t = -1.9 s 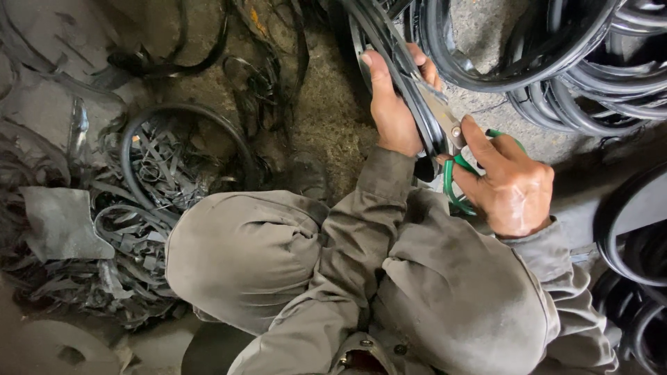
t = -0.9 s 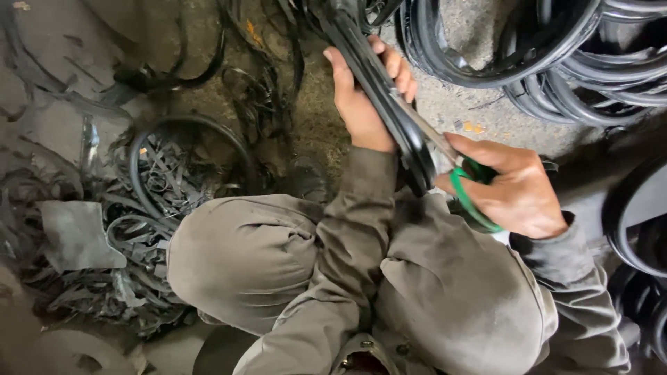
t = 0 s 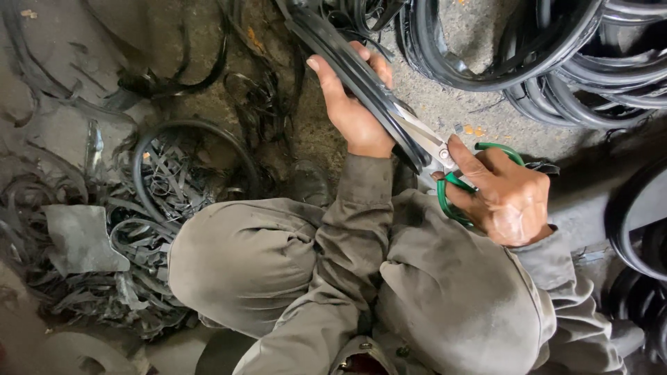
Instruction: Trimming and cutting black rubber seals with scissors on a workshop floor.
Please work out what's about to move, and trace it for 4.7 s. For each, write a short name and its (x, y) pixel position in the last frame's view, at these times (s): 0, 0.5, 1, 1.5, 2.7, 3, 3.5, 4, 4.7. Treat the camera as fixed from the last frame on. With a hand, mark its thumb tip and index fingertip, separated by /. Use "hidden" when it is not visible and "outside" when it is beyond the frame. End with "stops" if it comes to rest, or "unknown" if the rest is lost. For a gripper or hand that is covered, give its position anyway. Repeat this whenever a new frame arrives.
green-handled scissors: (448, 161) (449, 161) (449, 156) (456, 163) (451, 151) (452, 150) (452, 146) (454, 146) (452, 158)
black rubber ring seal: (363, 85) (371, 81) (373, 79) (373, 77) (388, 76) (389, 75) (395, 76) (398, 77) (389, 90)
left hand: (311, 68)/(367, 62) (322, 62)/(383, 56) (328, 65)/(387, 56) (328, 65)/(386, 55) (350, 64)/(406, 64) (353, 66)/(408, 65) (365, 65)/(417, 68) (372, 70)/(424, 73) (341, 64)/(406, 51)
right hand: (445, 181)/(453, 140) (444, 182)/(457, 138) (440, 175)/(454, 131) (449, 182)/(463, 140) (438, 170)/(457, 127) (440, 170)/(456, 128) (440, 167)/(461, 122) (439, 165)/(463, 119) (461, 188)/(440, 176)

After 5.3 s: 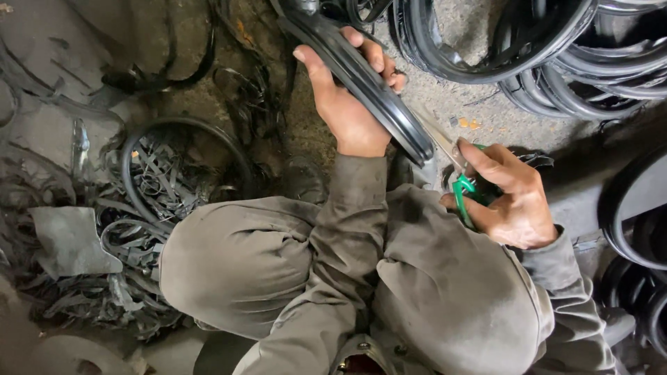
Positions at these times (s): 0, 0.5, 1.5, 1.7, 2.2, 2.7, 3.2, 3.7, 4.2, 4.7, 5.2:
green-handled scissors: (457, 166) (461, 161) (450, 138) (448, 135) (444, 153) (451, 149) (446, 138) (448, 134) (448, 147) (456, 154) (445, 143)
black rubber ring seal: (363, 83) (371, 76) (383, 73) (385, 74) (372, 77) (360, 66) (377, 62) (386, 60) (383, 70) (361, 59) (367, 60)
left hand: (296, 61)/(360, 46) (315, 60)/(380, 47) (351, 60)/(412, 60) (353, 60)/(413, 61) (320, 51)/(376, 41) (313, 55)/(375, 53) (336, 57)/(398, 59) (349, 59)/(407, 59) (360, 65)/(406, 54) (306, 61)/(366, 39) (318, 57)/(378, 38)
right hand: (450, 201)/(459, 146) (459, 189)/(467, 145) (447, 164)/(457, 120) (443, 162)/(455, 116) (442, 178)/(449, 134) (448, 172)/(458, 127) (442, 163)/(454, 116) (443, 163)/(455, 112) (445, 172)/(457, 130) (449, 173)/(465, 129) (435, 161)/(452, 116)

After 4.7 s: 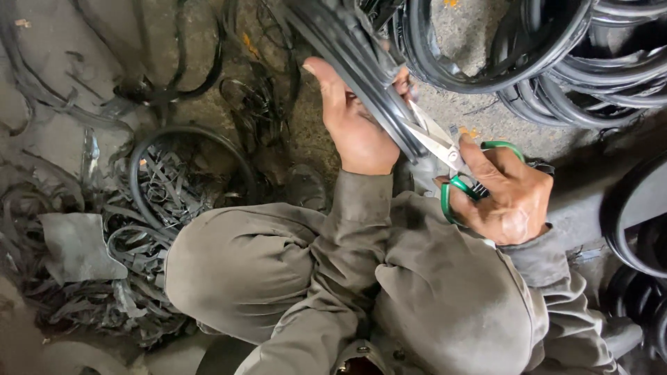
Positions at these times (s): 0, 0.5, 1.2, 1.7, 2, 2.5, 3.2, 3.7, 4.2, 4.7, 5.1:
green-handled scissors: (454, 162) (443, 152) (443, 144) (449, 141) (452, 140) (447, 135) (454, 165) (446, 155) (445, 151) (450, 146) (453, 143)
black rubber ring seal: (361, 73) (367, 73) (376, 71) (390, 71) (397, 70) (394, 74) (386, 86) (377, 77) (379, 78) (386, 75) (396, 77)
left hand: (308, 75)/(365, 54) (320, 71)/(377, 53) (337, 68)/(389, 52) (361, 70)/(414, 57) (372, 74)/(417, 61) (368, 79)/(413, 98) (339, 65)/(400, 55) (333, 73)/(372, 36) (341, 75)/(379, 45) (353, 74)/(392, 49) (369, 72)/(415, 52)
right hand: (448, 181)/(462, 139) (434, 169)/(450, 126) (439, 170)/(448, 123) (440, 166)/(456, 119) (444, 166)/(459, 123) (438, 161)/(454, 113) (442, 185)/(460, 145) (437, 171)/(450, 130) (433, 169)/(449, 126) (439, 170)/(456, 123) (444, 168)/(461, 119)

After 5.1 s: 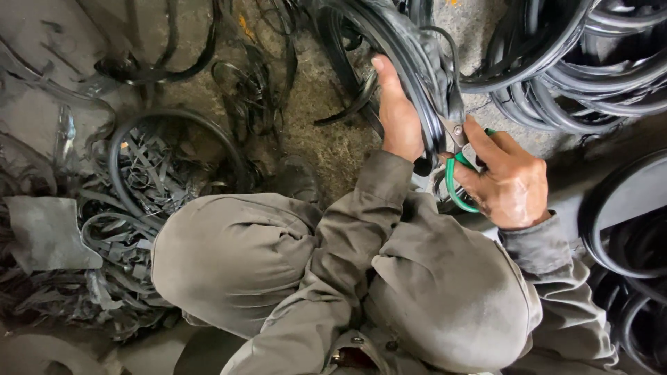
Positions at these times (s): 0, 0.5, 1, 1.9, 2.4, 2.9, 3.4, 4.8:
green-handled scissors: (459, 140) (462, 132) (464, 173) (447, 154) (444, 145) (446, 135) (522, 106) (459, 150)
black rubber ring seal: (402, 71) (407, 72) (396, 86) (385, 61) (382, 61) (390, 63) (392, 72) (395, 80)
left hand: (376, 64)/(423, 47) (384, 70)/(429, 56) (340, 53)/(406, 58) (349, 54)/(414, 61) (358, 57)/(419, 74) (368, 61)/(426, 88) (365, 50)/(413, 61) (368, 60)/(416, 59)
right hand: (448, 165)/(469, 116) (456, 155)/(450, 142) (458, 186)/(469, 148) (433, 171)/(450, 127) (435, 170)/(448, 119) (439, 162)/(454, 114) (520, 143)/(504, 112) (451, 170)/(468, 124)

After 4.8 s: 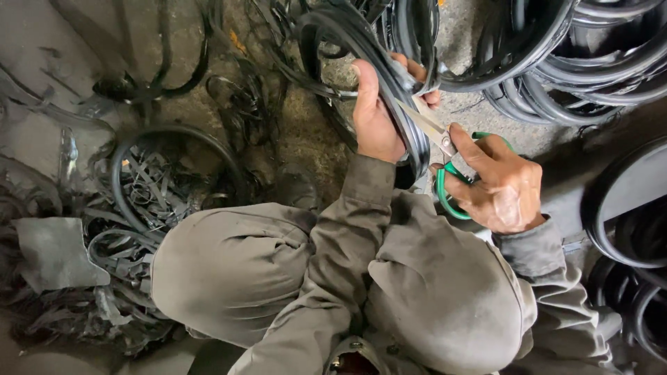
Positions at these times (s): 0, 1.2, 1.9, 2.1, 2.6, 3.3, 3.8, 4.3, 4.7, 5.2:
green-handled scissors: (449, 151) (434, 152) (436, 141) (437, 140) (435, 136) (443, 140) (441, 156) (442, 152) (442, 145) (445, 141)
black rubber ring seal: (381, 85) (362, 92) (371, 68) (373, 66) (376, 69) (381, 71) (371, 76) (375, 72) (379, 73) (383, 77)
left hand: (353, 68)/(401, 64) (318, 71)/(378, 77) (330, 61)/(392, 71) (336, 62)/(396, 70) (348, 68)/(404, 78) (340, 61)/(401, 58) (324, 61)/(386, 58) (330, 60)/(392, 59) (337, 63)/(397, 61) (345, 68)/(402, 68)
right hand: (443, 171)/(456, 126) (436, 173)/(444, 131) (428, 161)/(441, 116) (426, 159)/(442, 115) (424, 159)/(439, 113) (431, 162)/(447, 120) (429, 173)/(445, 131) (428, 169)/(445, 124) (430, 167)/(447, 122) (432, 162)/(451, 115)

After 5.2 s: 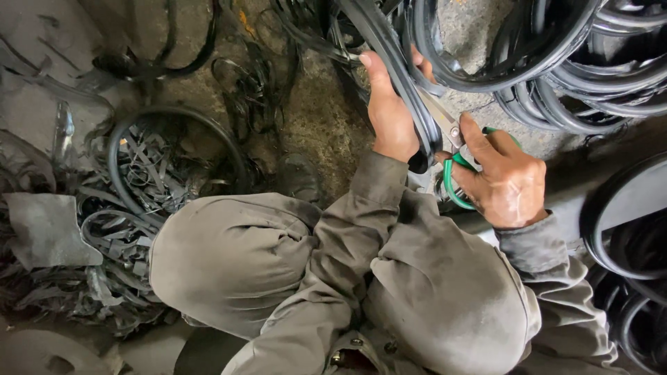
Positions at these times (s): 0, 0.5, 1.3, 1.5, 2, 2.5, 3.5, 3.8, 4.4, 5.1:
green-handled scissors: (456, 141) (459, 135) (460, 160) (459, 158) (457, 151) (460, 146) (475, 164) (472, 160) (471, 139) (468, 144)
black rubber ring seal: (398, 71) (404, 69) (390, 80) (389, 80) (394, 79) (399, 79) (407, 83) stops
left hand: (360, 58)/(418, 62) (370, 63)/(423, 63) (339, 58)/(401, 51) (342, 58)/(405, 58) (354, 59)/(416, 63) (359, 64)/(418, 60) (365, 58)/(407, 59) (370, 59)/(414, 65) (393, 67)/(436, 72) (391, 69)/(429, 73)
right hand: (441, 161)/(465, 115) (444, 157)/(464, 115) (446, 176)/(469, 132) (444, 175)/(468, 131) (439, 172)/(466, 122) (439, 169)/(469, 118) (467, 200)/(476, 147) (467, 196)/(475, 146) (482, 183)/(470, 167) (464, 177)/(460, 167)

